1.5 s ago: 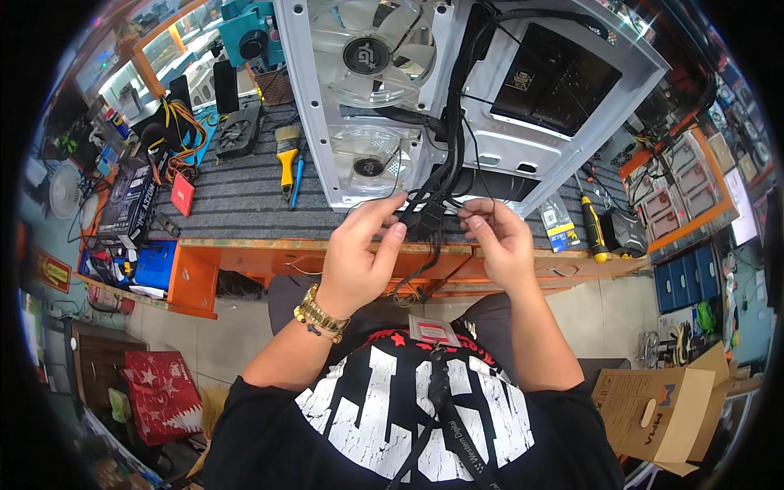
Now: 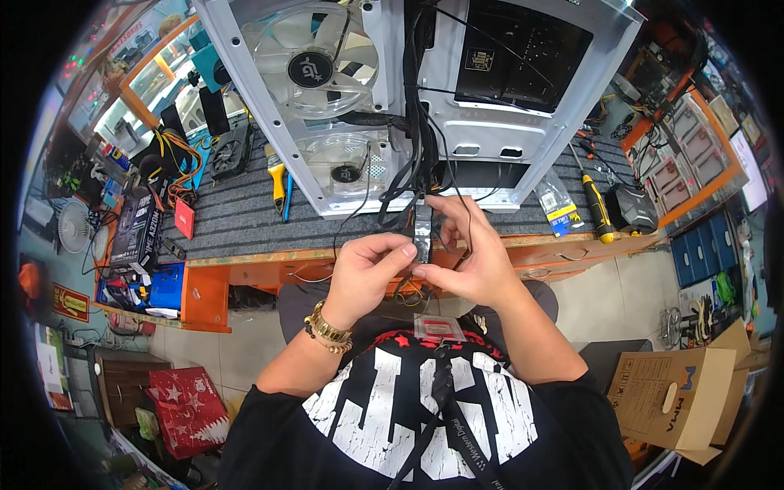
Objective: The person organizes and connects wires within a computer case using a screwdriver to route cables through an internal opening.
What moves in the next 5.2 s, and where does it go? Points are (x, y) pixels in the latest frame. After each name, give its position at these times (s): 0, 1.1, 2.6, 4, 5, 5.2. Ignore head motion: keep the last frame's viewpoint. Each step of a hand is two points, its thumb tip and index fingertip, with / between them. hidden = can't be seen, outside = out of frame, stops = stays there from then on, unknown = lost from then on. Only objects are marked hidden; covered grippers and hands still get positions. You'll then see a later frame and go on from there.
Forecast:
yellow and black screwdriver: (590, 187) (590, 187) (596, 178) (594, 264) (595, 278) (591, 272)
black power connector with wires: (423, 233) (423, 237) (424, 236) (409, 219) stops
left hand: (406, 246)/(414, 246) (420, 220)/(440, 250) (419, 205)/(446, 220) (587, 193)/(574, 187) (579, 158)/(575, 164) (594, 177)/(596, 194)
right hand: (420, 269)/(430, 200) (429, 272)/(427, 205) (592, 171)/(593, 165) (601, 255)/(589, 235) (601, 268)/(594, 252) (597, 265)/(588, 248)

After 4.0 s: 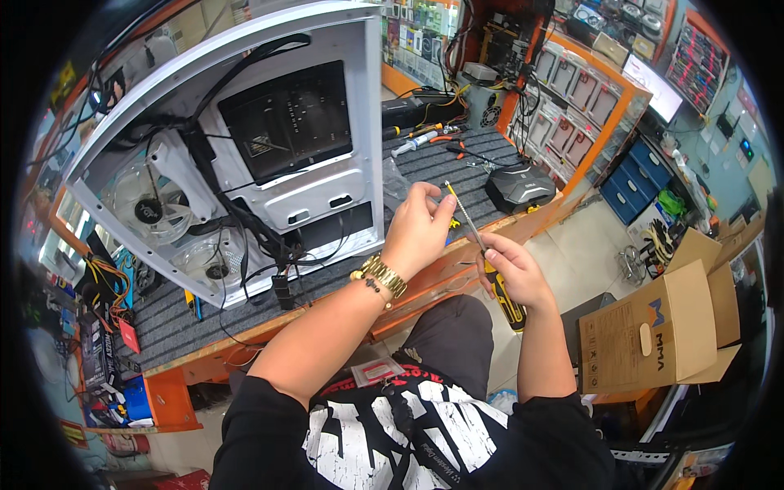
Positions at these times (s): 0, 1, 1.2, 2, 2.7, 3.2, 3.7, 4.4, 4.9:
yellow and black screwdriver: (488, 260) (508, 268) (500, 264) (488, 270) (506, 277) (455, 320) (386, 354) (402, 355) (389, 359)
black power connector with wires: (283, 292) (283, 292) (283, 292) (283, 292) (283, 292) (283, 292) (301, 291) (317, 283) (312, 282)
left hand: (447, 198)/(437, 197) (443, 164)/(445, 170) (461, 176)/(472, 191) (457, 192)/(456, 198) (450, 178)/(444, 178) (355, 320)/(359, 327) (293, 297)/(284, 279) (298, 268)/(316, 274) (284, 262)/(315, 273)
right hand: (489, 249)/(471, 236) (503, 258)/(490, 246) (495, 258)/(482, 245) (485, 267)/(471, 256) (505, 274)/(492, 260) (462, 321)/(451, 327) (393, 348)/(394, 359) (407, 349)/(408, 364) (397, 359)/(396, 372)

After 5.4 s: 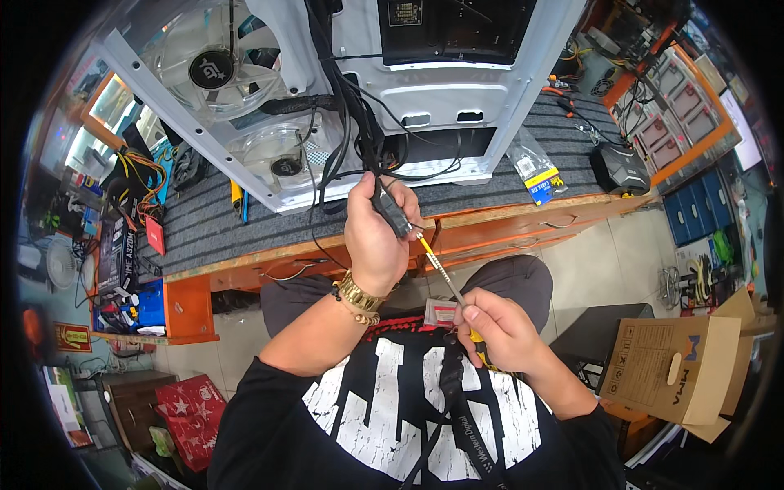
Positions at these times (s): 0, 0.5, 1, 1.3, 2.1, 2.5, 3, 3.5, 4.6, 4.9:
yellow and black screwdriver: (468, 311) (462, 312) (461, 311) (462, 311) (456, 310) stops
right hand: (467, 309)/(461, 324) (461, 310)/(454, 324) (460, 309)/(455, 324) (459, 308)/(454, 323) (454, 307)/(451, 327) (452, 306)/(449, 327) (452, 303)/(448, 324) (454, 306)/(451, 325) (449, 306)/(445, 326) (449, 308)/(445, 326)

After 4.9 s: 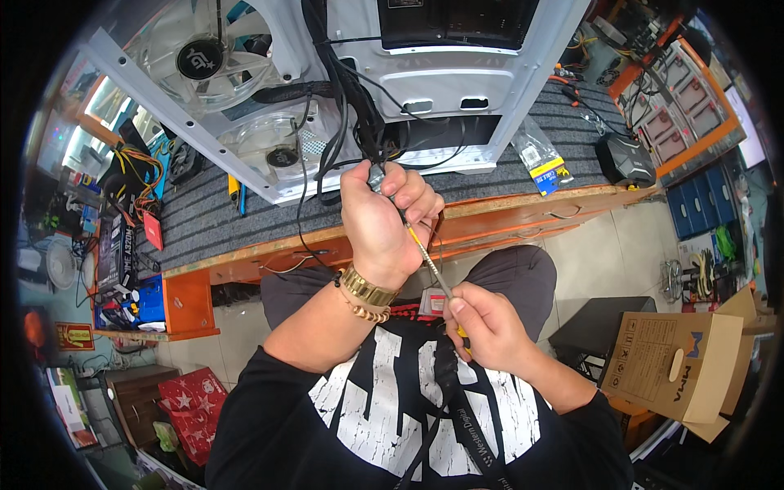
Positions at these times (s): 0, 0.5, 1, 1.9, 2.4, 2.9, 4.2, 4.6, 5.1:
yellow and black screwdriver: (456, 304) (456, 304) (452, 305) (461, 299) (462, 299) (458, 302) (570, 255) (587, 175) (563, 140)
black power connector with wires: (383, 190) (383, 190) (383, 190) (389, 189) (387, 188) (381, 183) (356, 199) (361, 205) (359, 198)
left hand: (368, 160)/(384, 192) (370, 160)/(385, 194) (370, 161)/(384, 195) (367, 158)/(388, 176) (366, 157)/(387, 179) (358, 153)/(383, 188) (368, 202)/(365, 190) (349, 217)/(357, 197) (346, 213)/(353, 197)
right hand: (453, 301)/(448, 320) (453, 301)/(449, 320) (451, 304)/(445, 321) (464, 299)/(458, 316) (463, 297)/(456, 316) (457, 300)/(453, 319) (569, 241)/(558, 251) (579, 164)/(577, 154) (550, 133)/(558, 122)

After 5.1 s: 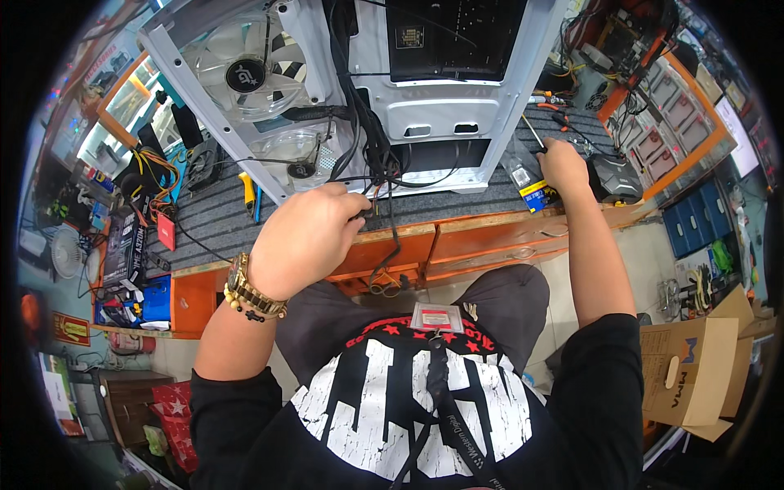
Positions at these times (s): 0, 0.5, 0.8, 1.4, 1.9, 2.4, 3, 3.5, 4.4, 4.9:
black power connector with wires: (366, 209) (358, 214) (355, 211) (352, 210) (340, 212) (332, 208) (356, 197) (360, 188) (345, 191) (357, 184)
left hand: (354, 223)/(360, 209) (352, 221)/(357, 207) (350, 216)/(352, 201) (356, 212)/(356, 204) (346, 218)/(338, 204) (335, 234)/(316, 197) (344, 213)/(344, 191) (348, 190)/(343, 172) (352, 187)/(340, 173) (370, 175)/(360, 173)
right hand: (541, 157)/(548, 147) (418, 236)/(413, 219) (384, 232)/(377, 214) (383, 225)/(388, 214) (380, 199)/(385, 180) (379, 199)/(380, 183) (414, 184)/(417, 168) (391, 177)/(396, 182) (434, 168)/(438, 160) (402, 184)/(408, 166)

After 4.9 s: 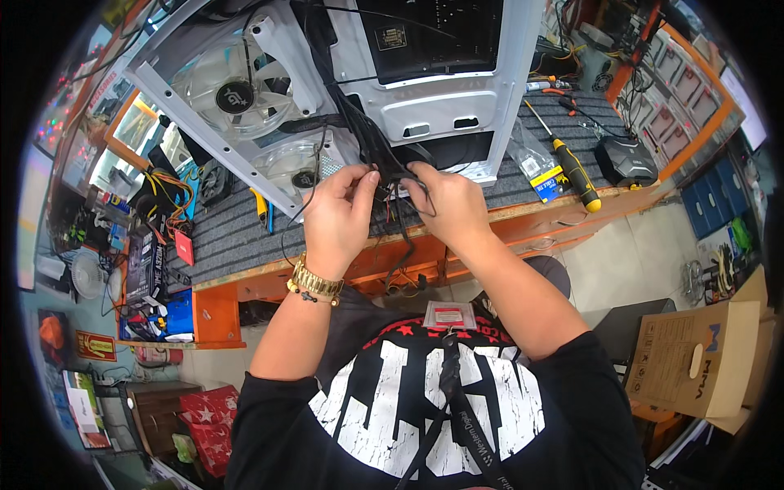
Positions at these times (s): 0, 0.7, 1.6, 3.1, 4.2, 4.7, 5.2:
black power connector with wires: (363, 189) hidden hidden (354, 209) (351, 197) (365, 196) (368, 197)
left hand: (375, 179)/(365, 178) (378, 175)/(369, 175) (383, 170)/(366, 168) (346, 220)/(343, 213) (359, 204)/(350, 192) (366, 202)/(358, 188) (370, 199)/(357, 190)
right hand: (408, 185)/(413, 166) (426, 177)/(428, 162) (395, 183)/(406, 162) (401, 233)/(394, 209) (385, 209)/(385, 205) (387, 208)/(387, 201) (395, 202)/(381, 207)

